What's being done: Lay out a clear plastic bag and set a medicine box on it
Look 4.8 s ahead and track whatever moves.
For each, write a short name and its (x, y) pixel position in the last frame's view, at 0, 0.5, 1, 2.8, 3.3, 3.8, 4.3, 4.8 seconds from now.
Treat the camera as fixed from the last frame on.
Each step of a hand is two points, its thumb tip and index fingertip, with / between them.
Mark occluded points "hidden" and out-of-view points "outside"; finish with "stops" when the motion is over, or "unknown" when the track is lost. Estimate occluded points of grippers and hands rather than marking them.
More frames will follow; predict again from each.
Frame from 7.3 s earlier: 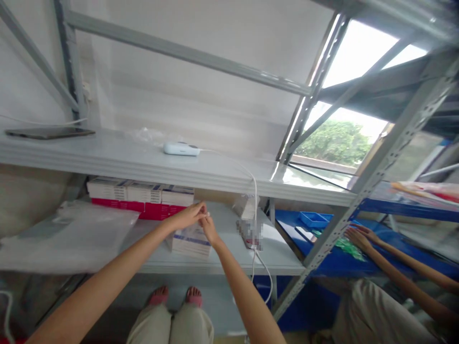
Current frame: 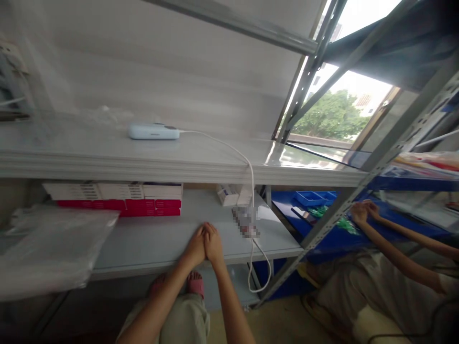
clear plastic bag: hidden hidden (49, 251) (183, 264) (184, 258) (184, 251) (174, 248) (161, 254)
left hand: (213, 243)/(221, 232) (148, 269)/(158, 249) (55, 291)/(69, 256) (151, 260)/(166, 246) (170, 263)/(175, 253) (155, 243)/(156, 248) (153, 231)/(157, 232) (139, 237)/(149, 237)
right hand: (208, 234)/(203, 224) (194, 256)/(195, 241) (196, 255)/(195, 242) (201, 243)/(197, 239) unknown

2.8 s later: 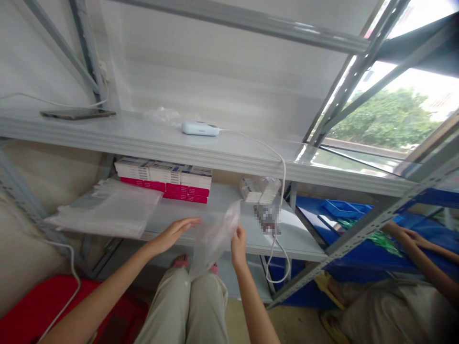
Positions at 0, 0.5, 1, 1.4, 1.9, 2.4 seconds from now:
clear plastic bag: (214, 239) (214, 234) (215, 229) (208, 224) (198, 227) (203, 224)
left hand: (191, 229)/(201, 222) (204, 236)/(208, 229) (193, 218)/(193, 222) (193, 207)/(195, 210) (181, 211)/(188, 213) (192, 213)/(195, 213)

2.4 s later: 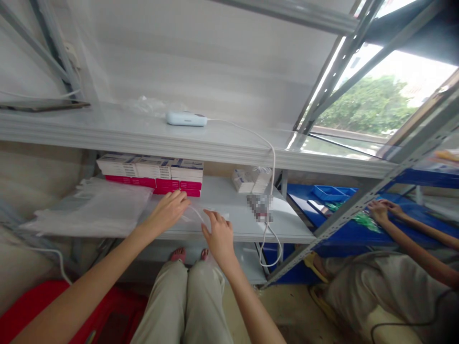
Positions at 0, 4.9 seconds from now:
left hand: (183, 208)/(186, 207) (181, 233)/(189, 209)
right hand: (206, 224)/(204, 213) (210, 227)/(193, 215)

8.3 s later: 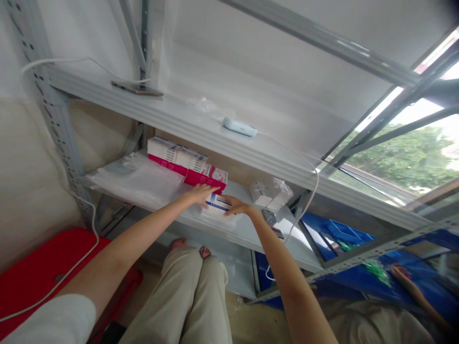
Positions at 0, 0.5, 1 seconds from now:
clear plastic bag: (214, 212) (217, 213) (226, 206)
left hand: (207, 209)/(218, 188) (199, 194)/(200, 194) (210, 186)/(208, 184)

